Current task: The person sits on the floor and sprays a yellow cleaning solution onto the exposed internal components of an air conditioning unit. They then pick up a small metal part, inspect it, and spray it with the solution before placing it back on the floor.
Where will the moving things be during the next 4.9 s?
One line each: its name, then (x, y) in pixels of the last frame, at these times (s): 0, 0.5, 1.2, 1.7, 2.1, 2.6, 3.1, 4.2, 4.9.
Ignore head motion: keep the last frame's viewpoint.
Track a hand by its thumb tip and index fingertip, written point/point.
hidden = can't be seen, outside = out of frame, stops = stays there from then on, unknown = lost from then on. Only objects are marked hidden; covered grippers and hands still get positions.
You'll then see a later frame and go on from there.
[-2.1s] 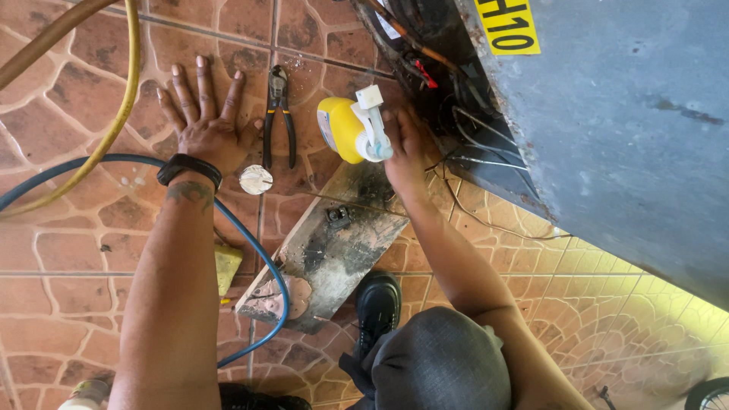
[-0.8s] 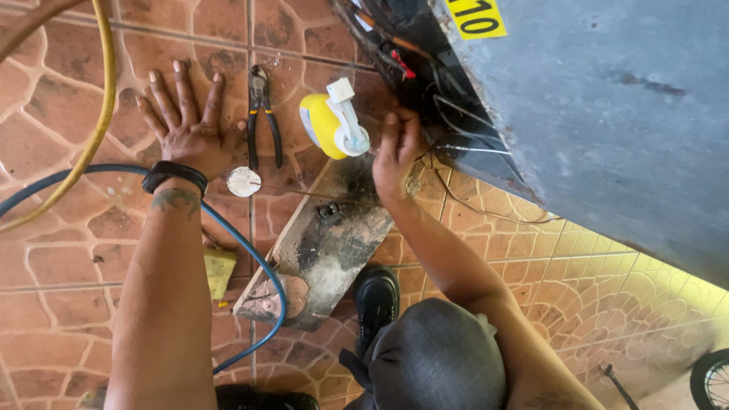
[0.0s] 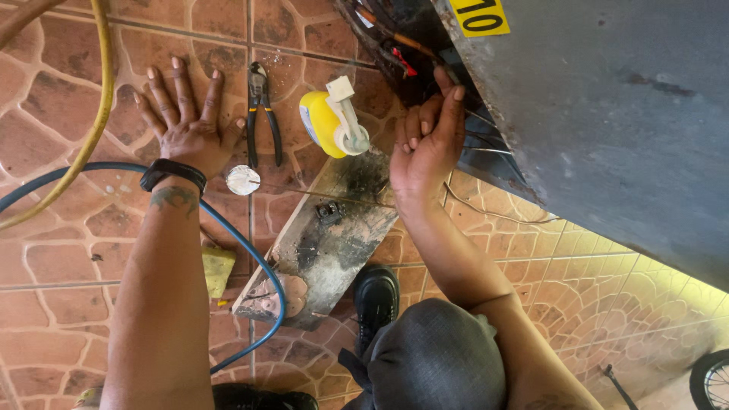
yellow spray bottle: (327, 122) (327, 122) (327, 122) (327, 122) (327, 122) (327, 122) (327, 122) (444, 210) (440, 186)
left hand: (245, 120)/(216, 71) (247, 121)/(220, 72) (225, 274)/(209, 245) (310, 271)/(299, 238) stops
right hand: (463, 95)/(437, 68) (452, 120)/(444, 94) (448, 117)/(459, 80) (453, 123)/(464, 85) (417, 131)/(476, 99) (398, 115)/(463, 84) (408, 126)/(476, 91) (425, 222)/(436, 189) (450, 152)/(459, 133)

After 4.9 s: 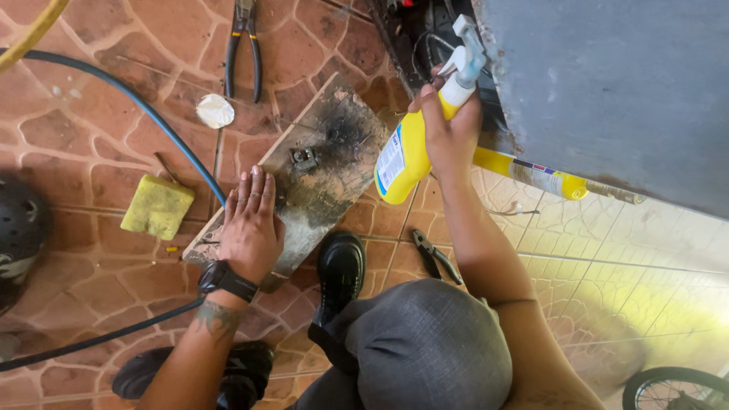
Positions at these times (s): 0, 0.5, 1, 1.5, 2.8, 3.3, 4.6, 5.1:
yellow spray bottle: (415, 143) (411, 143) (409, 136) (413, 149) (331, 129) (276, 83) (269, 88) (292, 71)
left hand: (273, 217)/(265, 175) (274, 216)/(268, 174) (275, 218)/(268, 175) (277, 217)/(269, 176) (282, 219)/(277, 186) (281, 226)/(278, 190) stops
right hand: (426, 91)/(437, 73) (425, 83)/(435, 64) (423, 72)/(431, 58) (431, 88)/(445, 69) (303, 178)/(314, 128) (254, 121)/(248, 70) (245, 124)/(245, 70) (279, 111)/(286, 65)

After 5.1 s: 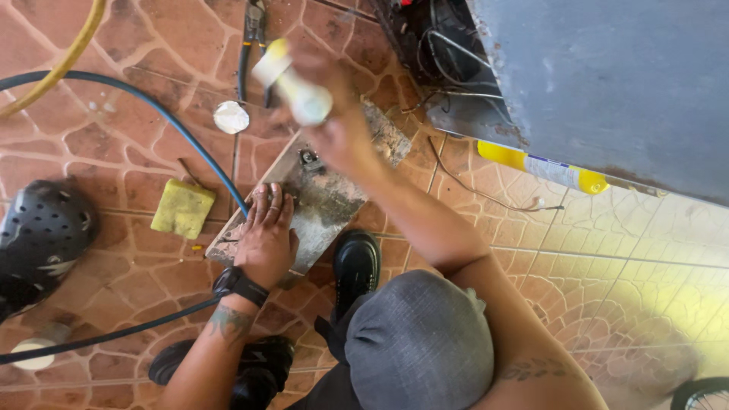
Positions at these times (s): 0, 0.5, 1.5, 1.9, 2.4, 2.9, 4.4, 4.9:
yellow spray bottle: (292, 82) (299, 57) (252, 110) stops
yellow sponge: (182, 208) (182, 208) (162, 217) (129, 232) (111, 255) stops
thin copper tube with brass valve: (189, 172) (189, 172) (189, 172) (189, 172) (201, 184) (180, 176) (150, 238) (150, 238)
left hand: (288, 232)/(286, 195) (292, 232)/(288, 198) (181, 221)/(153, 193) (166, 207)/(147, 201) (205, 197)/(190, 194) (199, 187)/(197, 181) (186, 217)/(176, 206) (190, 384)/(180, 342)
right hand: (280, 119)/(287, 76) (311, 43)/(330, 15) (320, 250)/(332, 251) (338, 237)/(347, 235) (333, 241)/(339, 237) (330, 239)/(337, 235) (294, 164)/(301, 138) (287, 168)/(289, 158)

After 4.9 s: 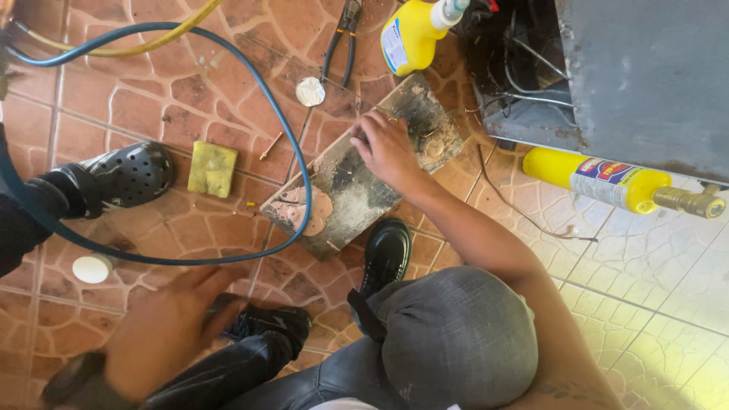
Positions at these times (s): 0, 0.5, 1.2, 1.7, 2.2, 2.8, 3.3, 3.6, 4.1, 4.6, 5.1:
short dark metal tube piece: hidden (364, 133) (387, 173) (404, 184) (398, 178) (396, 179) (394, 183) (394, 180) (391, 173) (396, 180) (389, 169)
left hand: (236, 304)/(234, 267) (226, 311)/(220, 263) (330, 242)/(325, 212) (383, 188)/(392, 173) (374, 181)/(384, 167) (375, 176)/(388, 161) (376, 176)/(392, 164) (377, 177)/(392, 161) (392, 186)/(389, 163) (400, 192)/(393, 165) (384, 183)/(377, 161)
right hand: (351, 141)/(355, 132) (366, 142)/(362, 119) (406, 171)/(406, 160) (429, 191)/(420, 174) (409, 196)/(410, 167) (408, 195)/(407, 170) (401, 197)/(406, 174) (402, 193)/(407, 170) (406, 177)/(405, 154) (402, 178)/(399, 157) (409, 171)/(405, 149)

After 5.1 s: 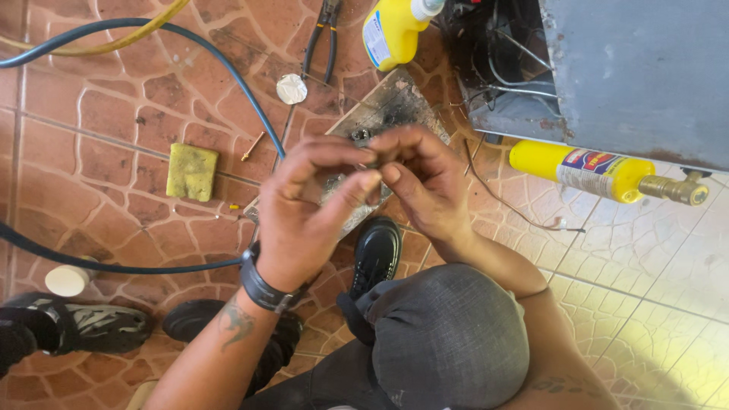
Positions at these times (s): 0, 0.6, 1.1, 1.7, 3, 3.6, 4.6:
short dark metal tube piece: (374, 164) hidden hidden hidden hidden (251, 119) (251, 119)
left hand: (366, 180)/(358, 158) (216, 153)/(222, 156) (207, 156)/(222, 172) (228, 180)/(233, 170) (218, 136)/(208, 126) outside (290, 150)/(272, 115)
right hand: (393, 167)/(388, 144) (450, 102)/(451, 116) (371, 161)/(384, 168) (366, 162)/(378, 170) (359, 164)/(372, 174) (360, 167)/(372, 174) (315, 140)/(316, 113)

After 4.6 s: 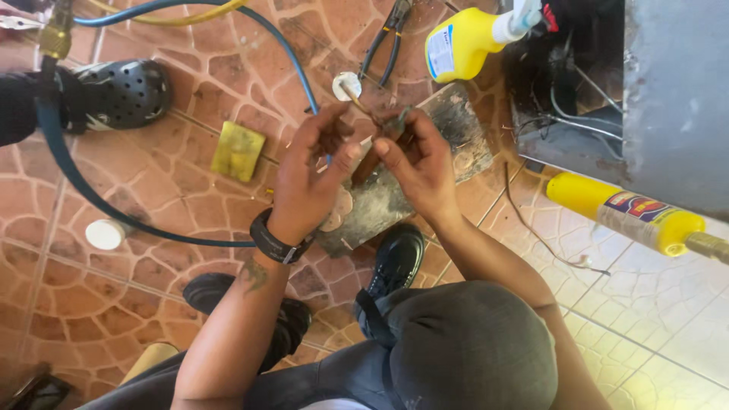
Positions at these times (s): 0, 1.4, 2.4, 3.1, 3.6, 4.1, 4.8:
copper filter drier: (378, 146) (359, 156) (362, 184) (337, 159) (311, 150) stops
left hand: (358, 150)/(347, 114) (355, 195)/(355, 174) (357, 202)/(338, 152) (315, 168)/(310, 139) (283, 152)/(275, 117) (285, 151)/(274, 113) (310, 159)/(303, 120)
right hand: (379, 145)/(383, 119) (364, 186)/(377, 165) (359, 195)/(369, 168) (350, 187)/(347, 156) (353, 184)/(358, 162) (360, 174)/(364, 174) (360, 175)/(369, 177)

